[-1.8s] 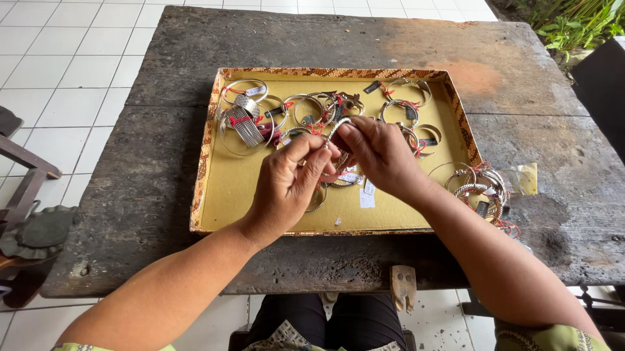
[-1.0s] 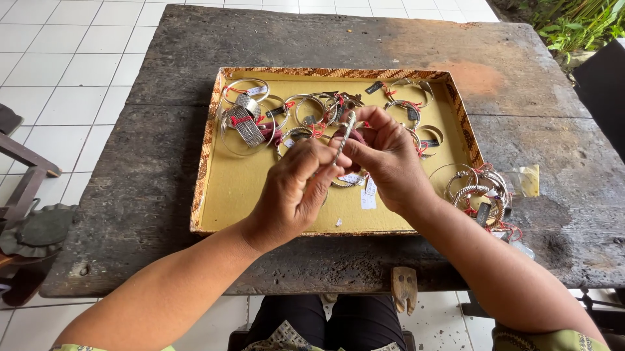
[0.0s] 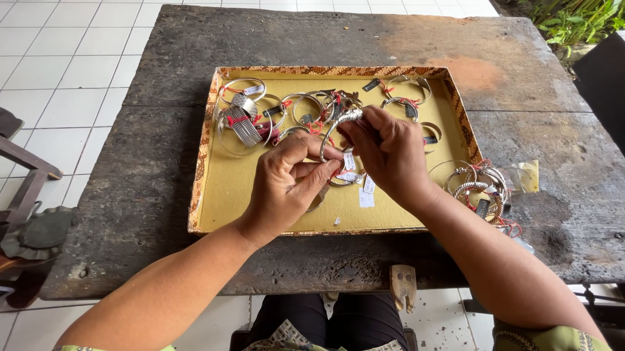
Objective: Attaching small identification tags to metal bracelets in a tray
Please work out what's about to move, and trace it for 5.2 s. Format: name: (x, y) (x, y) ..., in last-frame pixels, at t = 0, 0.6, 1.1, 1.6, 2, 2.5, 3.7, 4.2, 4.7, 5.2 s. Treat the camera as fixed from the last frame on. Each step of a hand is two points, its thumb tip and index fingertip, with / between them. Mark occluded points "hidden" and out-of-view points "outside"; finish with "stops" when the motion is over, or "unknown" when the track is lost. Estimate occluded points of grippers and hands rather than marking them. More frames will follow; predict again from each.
twisted silver bracelet with black tag: (337, 134) (328, 161) (324, 157) (317, 155) (318, 157) (321, 159) (327, 160) (320, 160) (327, 160) (330, 161)
small maroon polishing cloth: (359, 127) (350, 145) (348, 139) (348, 140) (342, 136) (350, 143) (343, 148) (344, 145) (343, 147) (341, 161)
left hand: (336, 163)/(340, 159) (341, 166)/(349, 173) (335, 162)/(338, 176) (332, 160)/(337, 179) (326, 155)/(332, 176) (335, 168)/(335, 189) (328, 159)/(333, 178) (337, 180)/(332, 196) (333, 165)/(325, 189) (325, 159)/(320, 185)
right hand: (341, 125)/(352, 136) (342, 142)/(332, 123) (329, 146)/(334, 150) (324, 146)/(338, 143) (328, 145)/(332, 143) (332, 135)/(334, 123) (323, 152)/(340, 151) (333, 141)/(346, 143) (323, 151)/(333, 153) (321, 149)/(336, 154)

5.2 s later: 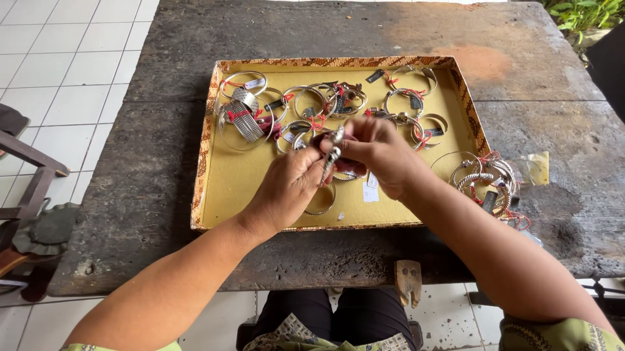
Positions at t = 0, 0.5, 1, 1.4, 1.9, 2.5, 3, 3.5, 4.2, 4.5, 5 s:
twisted silver bracelet with black tag: (332, 156) (320, 156) (324, 153) (325, 161) (311, 165) (331, 138) (321, 142) (324, 140) (323, 144) (324, 141) (317, 142)
small maroon polishing cloth: (344, 156) (342, 141) (340, 147) (352, 144) (342, 159) (358, 139) (341, 151) (364, 123) (340, 141) (345, 128) (321, 132)
left hand: (327, 154)/(322, 181) (339, 179)/(333, 195) (330, 165)/(332, 183) (342, 173)/(346, 183) (347, 176)/(353, 178) (325, 136)/(326, 129) (318, 130)/(323, 133) (315, 128)/(321, 125) (323, 135)/(327, 131) (323, 138)/(327, 128) (327, 140)/(326, 134)
right hand: (323, 144)/(339, 148) (334, 138)/(352, 143) (326, 141)/(338, 144) (333, 142)/(339, 136) (330, 159)/(337, 160) (348, 131)/(353, 133) (331, 149)/(335, 144) (352, 114)/(356, 93) (333, 151)/(330, 149) (346, 123)/(337, 140) (331, 143)/(321, 124)

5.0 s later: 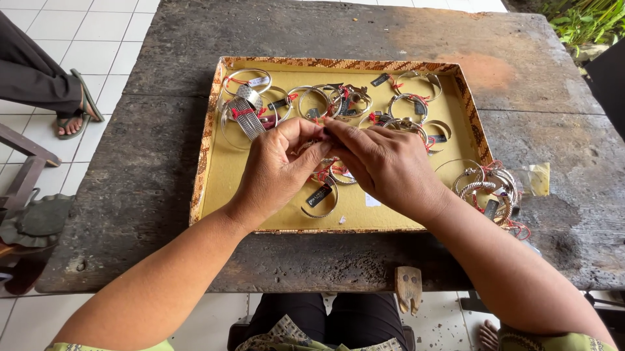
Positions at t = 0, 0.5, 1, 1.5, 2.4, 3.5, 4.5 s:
twisted silver bracelet with black tag: (322, 144) (325, 146) (326, 148) (314, 150) (325, 151) (332, 159) (347, 163)
small maroon polishing cloth: (327, 135) (337, 143) hidden hidden hidden (344, 143) (362, 157)
left hand: (332, 143)/(331, 136) (330, 141)/(331, 143) (330, 145)/(332, 148) (330, 149)/(334, 147) (334, 144)/(341, 147) (344, 153)/(348, 158) (351, 168)/(357, 163)
right hand: (337, 146)/(328, 126) (335, 152)/(347, 152) (335, 148)/(344, 151) (329, 148)/(310, 126) (338, 153)/(331, 138) (346, 154)/(337, 144) (360, 162)/(344, 146)

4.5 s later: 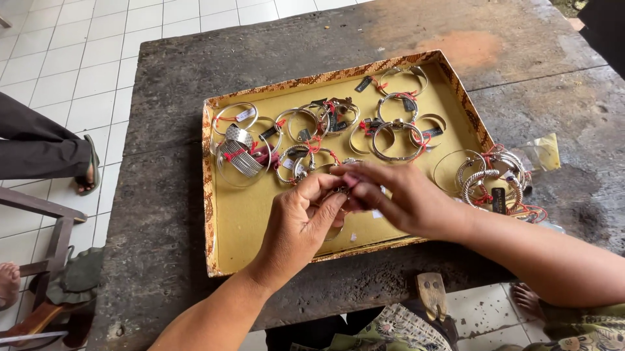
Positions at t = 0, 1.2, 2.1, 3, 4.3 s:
small maroon polishing cloth: (353, 183) (355, 183) (356, 186) (366, 196) (358, 187)
right hand: (352, 190)/(335, 175) (345, 189)/(343, 193) (353, 191)/(360, 197) (356, 195)/(350, 197) (355, 190)/(354, 189)

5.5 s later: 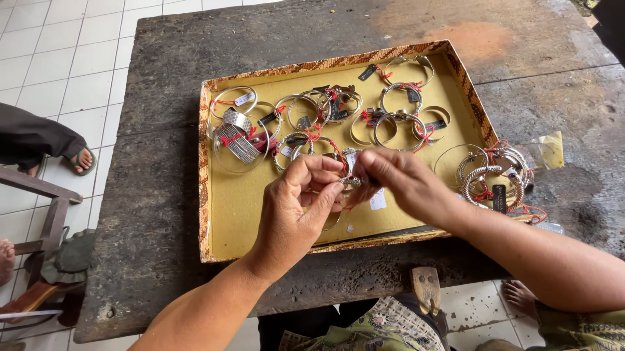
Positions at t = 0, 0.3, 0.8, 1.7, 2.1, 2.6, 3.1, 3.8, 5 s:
twisted silver bracelet with black tag: (349, 182) (343, 175) (340, 179) (342, 183) (342, 184) (340, 178) stops
small maroon polishing cloth: (365, 177) (383, 139) (355, 172) (356, 169) (350, 175) (356, 168) (361, 171) stops
left hand: (339, 185)/(339, 170) (331, 177)/(340, 161) (341, 180)/(344, 169) (344, 184)/(343, 176) (345, 186)/(344, 180) (331, 177)/(338, 167) (324, 170)/(333, 160) (324, 171)/(334, 162) (330, 172)/(335, 166)
right hand: (363, 156)/(350, 188) (387, 129)/(371, 145) (349, 179)/(336, 150) (366, 161)/(346, 151) (355, 180)/(353, 171) (355, 172)/(361, 175) (367, 150)/(353, 184) (376, 143)/(357, 199) (357, 158)/(343, 163)

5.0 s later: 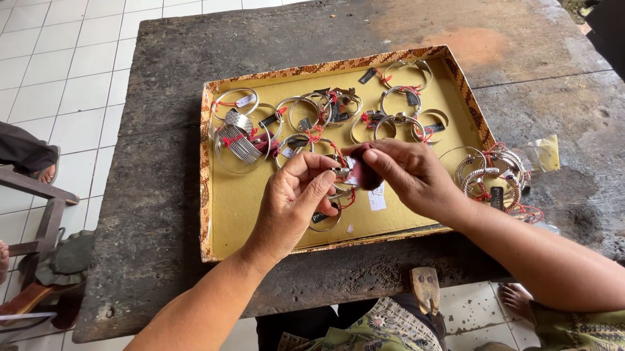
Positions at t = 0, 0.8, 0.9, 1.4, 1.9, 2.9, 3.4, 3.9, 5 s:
twisted silver bracelet with black tag: (339, 180) (339, 183) (342, 185) (351, 197) (359, 183) (354, 197) (359, 184) (356, 189) (365, 164)
small maroon polishing cloth: (365, 171) (349, 175) (349, 177) (354, 177) (356, 165) (352, 178) (354, 172) (350, 176) (363, 148)
left hand: (331, 173)/(336, 168) (337, 181)/(340, 174) (338, 181)/(341, 177) (352, 186)/(366, 197) (358, 193)/(362, 198) (360, 194)/(365, 208) (364, 206)/(361, 209) (359, 200)/(360, 210) (367, 173)/(373, 186)
right hand: (359, 160)/(344, 165) (350, 175)/(343, 160) (355, 179)/(348, 170) (362, 170)/(348, 162) (354, 165)/(344, 158) (355, 172)/(341, 163) (349, 169)/(336, 165) (355, 170)/(346, 161) (360, 148)/(353, 142)

